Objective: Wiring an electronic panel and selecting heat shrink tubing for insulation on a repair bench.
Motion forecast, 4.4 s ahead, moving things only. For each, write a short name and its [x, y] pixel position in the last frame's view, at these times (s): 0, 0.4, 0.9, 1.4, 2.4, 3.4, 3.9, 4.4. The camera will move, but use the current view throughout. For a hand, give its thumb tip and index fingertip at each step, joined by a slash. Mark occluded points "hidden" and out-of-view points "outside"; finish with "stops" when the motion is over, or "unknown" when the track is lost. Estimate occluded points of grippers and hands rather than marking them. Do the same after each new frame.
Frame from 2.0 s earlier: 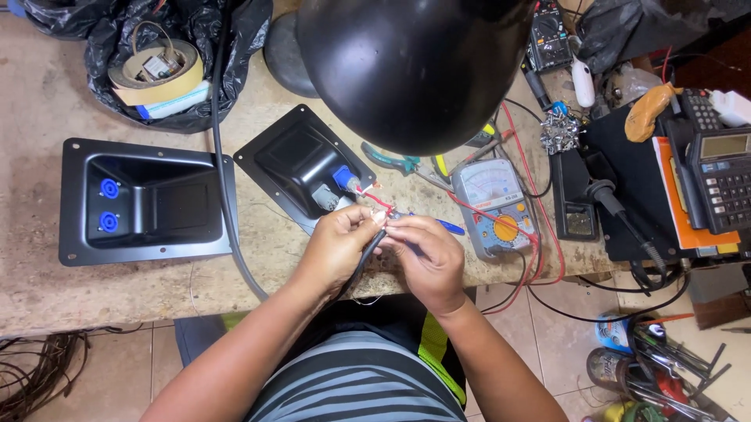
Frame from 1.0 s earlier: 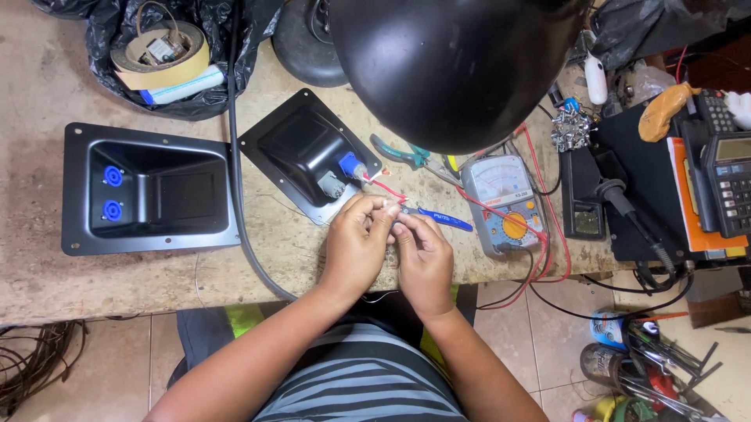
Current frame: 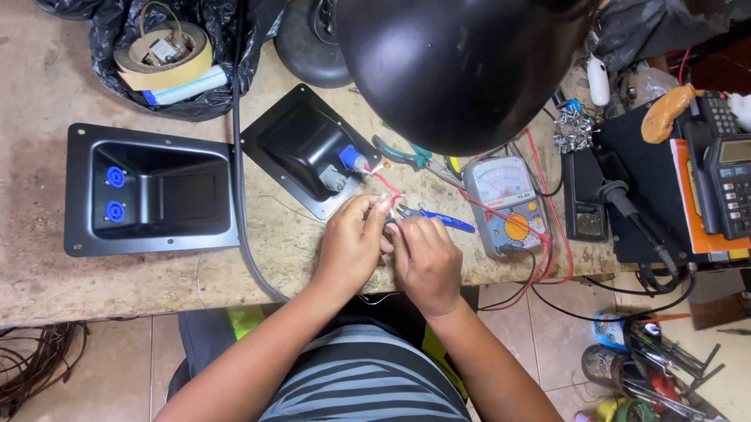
thick black cable with red and white leads: [277, 294] [382, 208] [387, 204] [387, 201] [399, 209] [392, 212] stops
blue-handled flush cutters: [432, 217] [415, 219] [433, 224] [419, 219] [434, 236] [437, 238] stops
left hand: [382, 207]/[390, 206] [380, 219]/[382, 202] [385, 211]/[386, 197] [388, 210]/[388, 193] [388, 212]/[400, 194] [386, 215]/[395, 201] stops
right hand: [393, 225]/[398, 222] [412, 236]/[432, 216] [438, 233]/[437, 239] [420, 222]/[431, 254] [431, 228]/[442, 266] [430, 227]/[432, 263] stops

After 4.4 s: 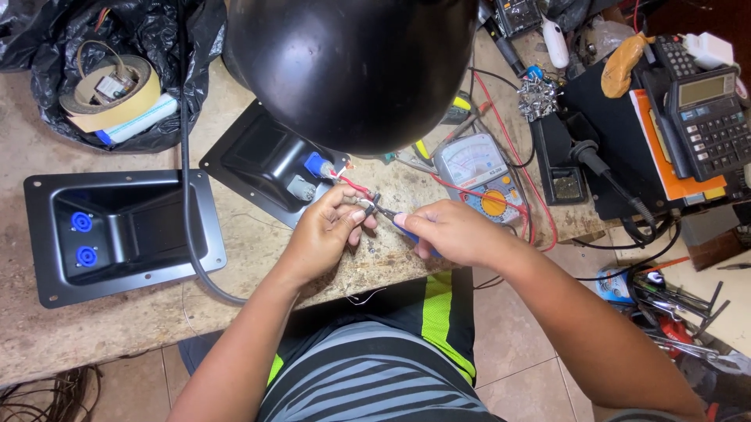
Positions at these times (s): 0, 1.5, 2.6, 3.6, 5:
black connector panel with blue and grey sockets: [270, 161] [270, 161] [270, 161] [270, 161] [256, 147]
thick black cable with red and white leads: [366, 211] [363, 211] [335, 212] [318, 242] [325, 223]
blue-handled flush cutters: [405, 230] [391, 237] [392, 195] [392, 195] [396, 204]
left hand: [361, 212]/[367, 196] [362, 215]/[367, 212] [354, 219]/[359, 200] [335, 184]/[337, 173] [339, 179]/[343, 169]
right hand: [403, 219]/[415, 255] [396, 221]/[419, 256] [377, 208]/[374, 199] [382, 200]/[387, 189] [384, 209]/[393, 185]

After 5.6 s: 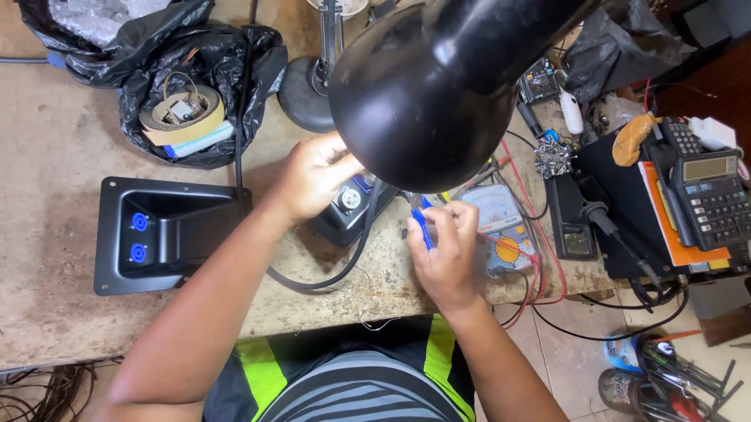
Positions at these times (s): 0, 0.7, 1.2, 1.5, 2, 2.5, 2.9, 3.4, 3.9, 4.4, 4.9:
black connector panel with blue and grey sockets: [344, 205] [347, 212] [341, 211] [341, 213] [343, 218] [338, 201] [344, 197] [351, 199] [358, 169] [309, 179] [318, 179]
thick black cable with red and white leads: [361, 244] [361, 244] [361, 244] [361, 244] [361, 244] [361, 244] [361, 244] [361, 244] [334, 256] [373, 270] [372, 266]
blue-handled flush cutters: [422, 219] [420, 216] [412, 210] [411, 207] [425, 225] [413, 219] [439, 215] stops
left hand: [373, 153]/[379, 160] [374, 156]/[396, 152] [360, 152]/[379, 153] [362, 159]/[381, 162] [359, 162]/[381, 156] [344, 122]/[369, 119] [361, 118]/[372, 104] [371, 129]/[385, 121] [303, 183]/[321, 188] [334, 262]/[328, 250] [327, 243]/[331, 226]
right hand: [410, 221]/[423, 217] [407, 220]/[428, 224] [400, 210]/[423, 208] [400, 217]/[426, 221] [423, 231]/[412, 256] [399, 234]/[414, 225] [374, 223]/[387, 196] [370, 210]/[384, 179] [390, 159]/[383, 154] [353, 193]/[350, 191] [372, 222]/[387, 214]

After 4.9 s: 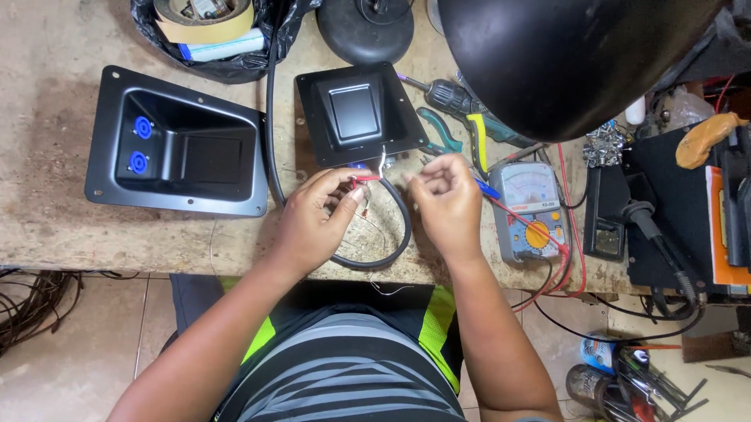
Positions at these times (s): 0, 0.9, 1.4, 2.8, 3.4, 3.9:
black connector panel with blue and grey sockets: [359, 114] [359, 114] [363, 117] [384, 104] [394, 102] [371, 113]
thick black cable with red and white leads: [406, 225] [397, 254] [388, 249] [375, 235] [380, 240] [371, 268]
left hand: [358, 191]/[365, 173] [393, 213]/[402, 211] [374, 198]/[381, 190] [353, 172]/[364, 152] [393, 173]/[397, 164] [383, 203]/[372, 166]
right hand: [406, 178]/[424, 172] [399, 209]/[393, 201] [399, 157]/[403, 130] [405, 121]/[405, 113] [423, 109]/[422, 99] [390, 142]/[390, 134]

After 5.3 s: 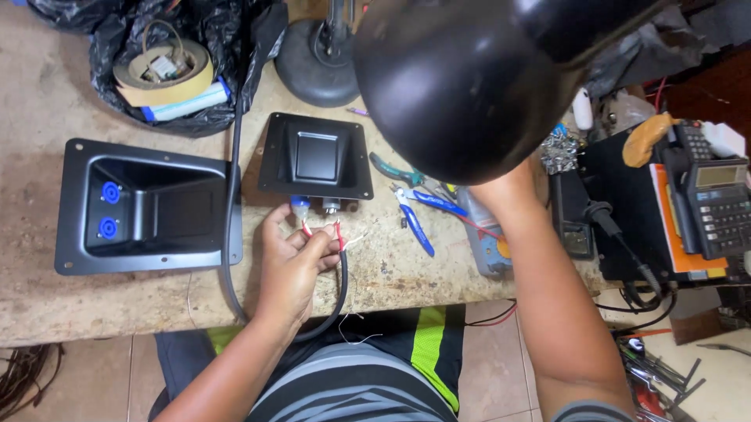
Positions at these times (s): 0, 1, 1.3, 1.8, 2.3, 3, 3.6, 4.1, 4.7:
teal cordless drill: [439, 151] [439, 151] [419, 128] [379, 82] [330, 132] [314, 132] stops
yellow utility knife: [449, 189] [543, 153] [537, 160] [527, 170] [518, 179] stops
thin piece of solder wire: [352, 340] [352, 340] [352, 340] [352, 340] [352, 340] [352, 340] [352, 340] [352, 340] [331, 364]
left hand: [327, 229]/[288, 207] [330, 235]/[292, 206] [333, 237]/[291, 208] [347, 234]/[318, 203] [339, 238]/[303, 204] [335, 239]/[308, 214] [267, 271]/[279, 258] [295, 293]/[307, 276] [311, 299]/[325, 286]
right hand: [452, 143]/[475, 117] [503, 151]/[535, 121] [452, 120]/[447, 104] [368, 112]/[352, 86] [251, 102]/[267, 72] [345, 119]/[346, 93] [575, 245]/[580, 231] [399, 333]/[400, 314] [347, 367]/[346, 358]

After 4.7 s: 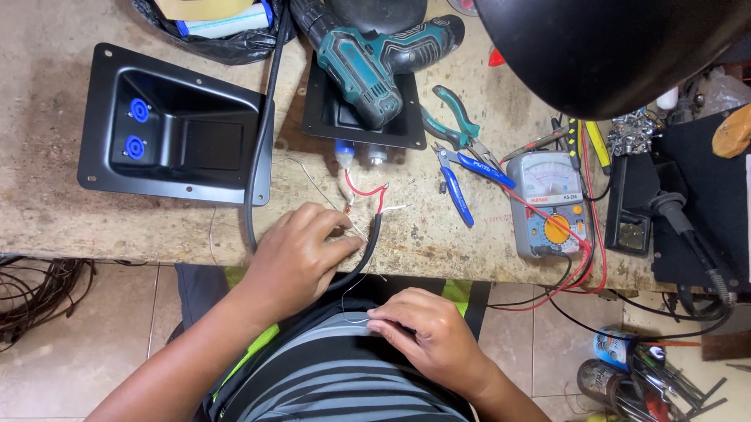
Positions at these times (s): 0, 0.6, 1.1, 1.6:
thick black cable with red and white leads: [367, 252] [267, 273] [356, 268] [259, 272]
thin piece of solder wire: [356, 319] hidden hidden [415, 205]
left hand: [339, 250]/[356, 240] [380, 190]/[376, 187] [370, 193]/[366, 193] [364, 210]/[358, 196]
right hand: [371, 325]/[370, 316] [451, 237]/[454, 242] [435, 224]/[449, 196] [421, 287]/[449, 266]

